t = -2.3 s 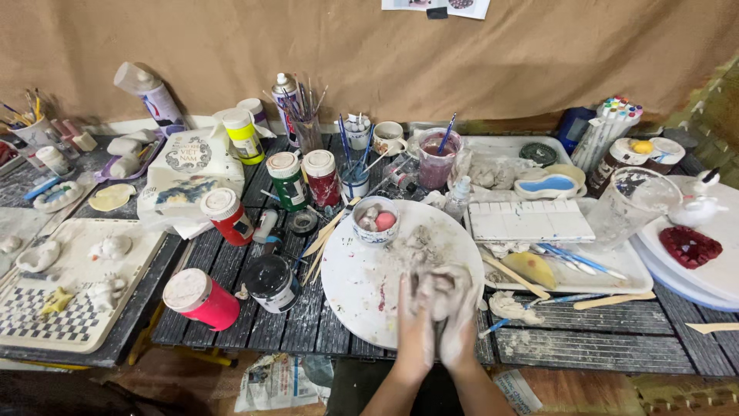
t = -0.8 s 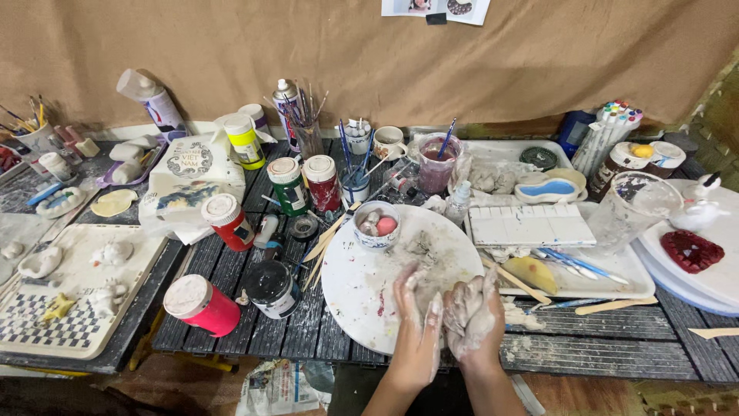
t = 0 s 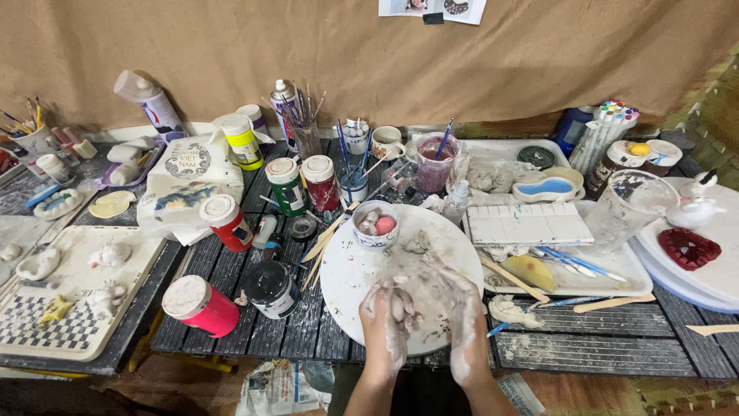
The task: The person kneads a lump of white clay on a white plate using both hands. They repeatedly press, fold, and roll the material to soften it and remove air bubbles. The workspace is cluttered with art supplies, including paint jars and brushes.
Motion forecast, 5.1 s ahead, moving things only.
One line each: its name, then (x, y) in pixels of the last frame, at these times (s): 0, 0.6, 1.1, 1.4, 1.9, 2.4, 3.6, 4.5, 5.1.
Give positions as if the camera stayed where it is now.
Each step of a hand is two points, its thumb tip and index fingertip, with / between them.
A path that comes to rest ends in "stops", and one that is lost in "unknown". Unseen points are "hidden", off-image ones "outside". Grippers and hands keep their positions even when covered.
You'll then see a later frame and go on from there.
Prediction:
lump of white clay: (398, 310) (448, 321) (454, 309) (422, 315) (395, 306) (402, 310) hidden (423, 312) (419, 309)
left hand: (387, 283)/(400, 287) (434, 303)/(382, 261) (438, 300)/(414, 270) (409, 289)/(412, 269) (385, 282)/(387, 271) (384, 279)/(401, 271) (397, 280)/(435, 271) (390, 271)/(420, 259) (389, 274)/(407, 243)
right hand: (469, 316)/(457, 279) (470, 277)/(444, 278) (477, 285)/(449, 287) (461, 299)/(430, 267) (512, 291)/(458, 257) (490, 279)/(447, 256) (405, 324)/(401, 280) (417, 309)/(403, 260) (409, 306)/(411, 248)

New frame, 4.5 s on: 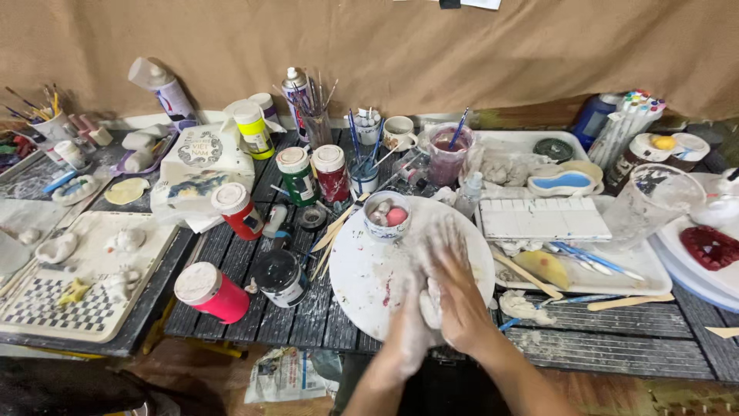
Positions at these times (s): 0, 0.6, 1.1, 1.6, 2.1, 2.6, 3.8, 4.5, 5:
lump of white clay: (431, 307) (426, 304) (450, 294) (411, 309) hidden hidden hidden (446, 273) hidden
left hand: (397, 265)/(428, 253) (397, 268)/(415, 237) (438, 283)/(417, 236) (399, 275)/(413, 249) (400, 293)/(415, 251) (373, 263)/(414, 249) (402, 286)/(408, 267) (374, 292)/(394, 241) (455, 277)/(454, 236)
right hand: (424, 304)/(412, 254) (417, 301)/(419, 242) (469, 277)/(429, 240) (422, 305)/(410, 257) (395, 333)/(377, 285) (394, 338)/(389, 266) (406, 339)/(398, 278) (447, 269)/(466, 226) (472, 270)/(464, 222)

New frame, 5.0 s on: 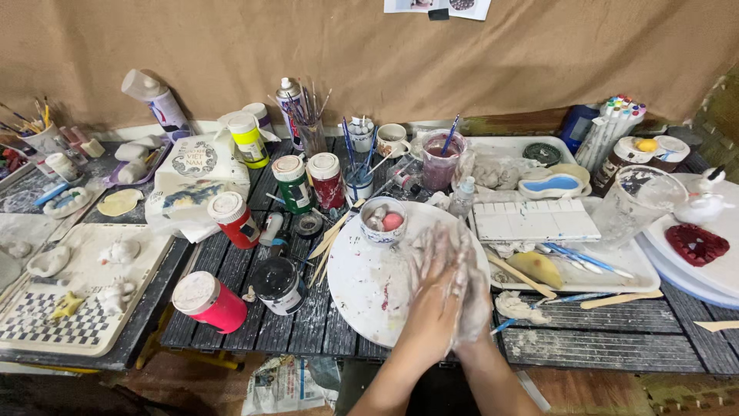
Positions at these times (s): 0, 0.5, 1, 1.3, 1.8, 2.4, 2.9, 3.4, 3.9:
lump of white clay: hidden hidden hidden (424, 301) (424, 314) (423, 312) (416, 319) (407, 327) (398, 335)
left hand: (452, 276)/(450, 236) (425, 278)/(399, 239) (420, 268)/(393, 229) (418, 280)/(395, 231) (400, 278)/(421, 264) (403, 281)/(417, 274) (382, 288)/(406, 269) (367, 306)/(400, 253) (359, 280)/(399, 251)
right hand: (469, 268)/(459, 222) (438, 275)/(435, 239) (434, 276)/(428, 246) (458, 283)/(439, 239) (423, 305)/(420, 258) (406, 319)/(411, 261) (401, 346)/(411, 262) (443, 292)/(474, 240) (415, 333)/(403, 256)

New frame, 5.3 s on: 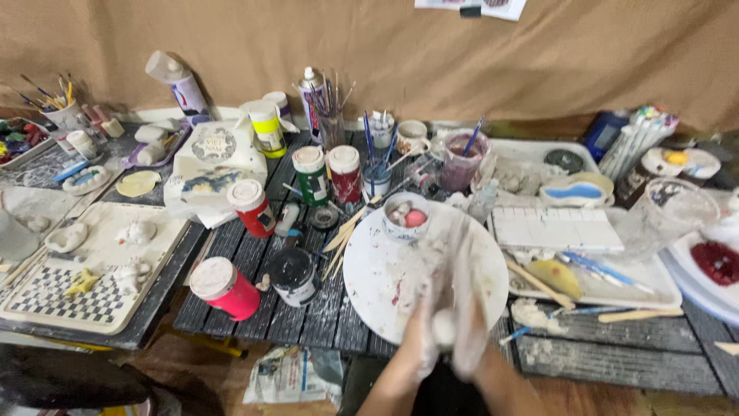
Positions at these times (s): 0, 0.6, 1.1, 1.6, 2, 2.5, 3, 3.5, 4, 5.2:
lump of white clay: (445, 328) (440, 329) (460, 313) (455, 321) (457, 323) (455, 308) (460, 305) (465, 303) (470, 301) (451, 301)
left hand: (413, 280)/(439, 269) (428, 276)/(449, 261) (421, 270)/(449, 256) (426, 266)/(451, 257) (418, 266)/(452, 262) (405, 267)/(448, 256) (399, 282)/(432, 257) (430, 288)/(425, 253) (419, 289)/(424, 268) (454, 324)/(441, 282)
right hand: (447, 319)/(450, 244) (483, 315)/(466, 242) (436, 310)/(447, 246) (467, 309)/(470, 238) (447, 320)/(459, 250) (448, 323)/(425, 268) (431, 325)/(423, 275) (469, 293)/(462, 267) (479, 285)/(448, 268) (540, 300)/(499, 251)

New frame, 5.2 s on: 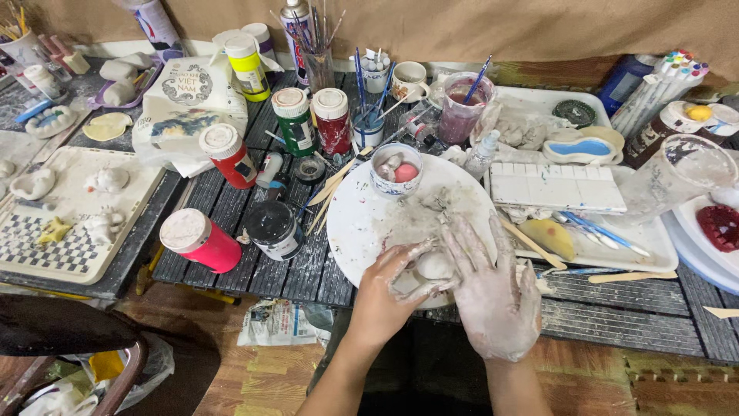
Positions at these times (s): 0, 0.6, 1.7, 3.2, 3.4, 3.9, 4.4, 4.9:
lump of white clay: (434, 266) (411, 258) stops
small clear spray bottle: (480, 156) (480, 156) (492, 209) (471, 248) (474, 239) (468, 255) (460, 252) (493, 196)
left hand: (436, 288)/(425, 245) (410, 280)/(410, 240) (404, 201)/(414, 169) (446, 208)/(501, 172) (424, 184)/(477, 153) (438, 207)/(497, 169) (422, 192)/(490, 179) (435, 211)/(443, 168)
right hand: (530, 268)/(490, 213) (552, 237)/(539, 209) (502, 221)/(490, 201) (462, 276)/(461, 226) (472, 272)/(470, 225) (465, 284)/(460, 233) (461, 279)/(456, 233) (486, 222)/(485, 178)

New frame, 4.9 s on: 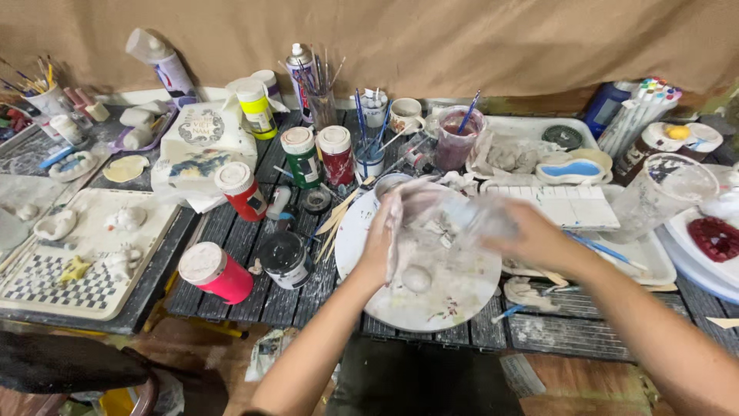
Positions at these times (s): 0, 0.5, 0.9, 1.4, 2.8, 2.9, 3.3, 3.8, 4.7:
lump of white clay: (417, 278) (411, 282) (411, 287) hidden hidden hidden (407, 305) (413, 300) (424, 298)
small clear spray bottle: (483, 220) (478, 161) (465, 185) stops
left hand: (429, 235)/(435, 196) (422, 297)/(407, 264) (420, 306)/(397, 255) (404, 318)/(342, 256) (408, 259)/(415, 241) (410, 259)/(416, 241) (363, 267)/(361, 243) (415, 322)/(411, 283) (427, 317)/(416, 281)
right hand: (479, 244)/(476, 204) (470, 175)/(493, 148) (457, 179)/(486, 142) (373, 275)/(360, 237) (366, 294)/(353, 254) (368, 293)/(355, 254) (383, 267)/(377, 235) (458, 284)/(451, 260) (457, 300)/(451, 271)

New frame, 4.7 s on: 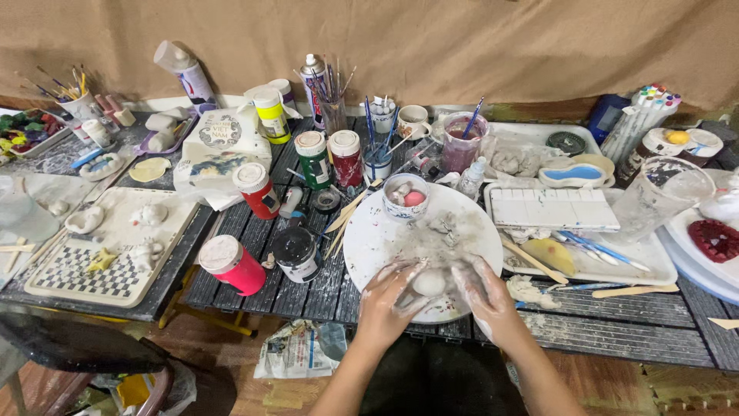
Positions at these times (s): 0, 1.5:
lump of white clay: (428, 283) (444, 268)
left hand: (431, 301)/(421, 266) (436, 267)/(430, 262)
right hand: (461, 287)/(455, 260) (459, 266)/(456, 256)

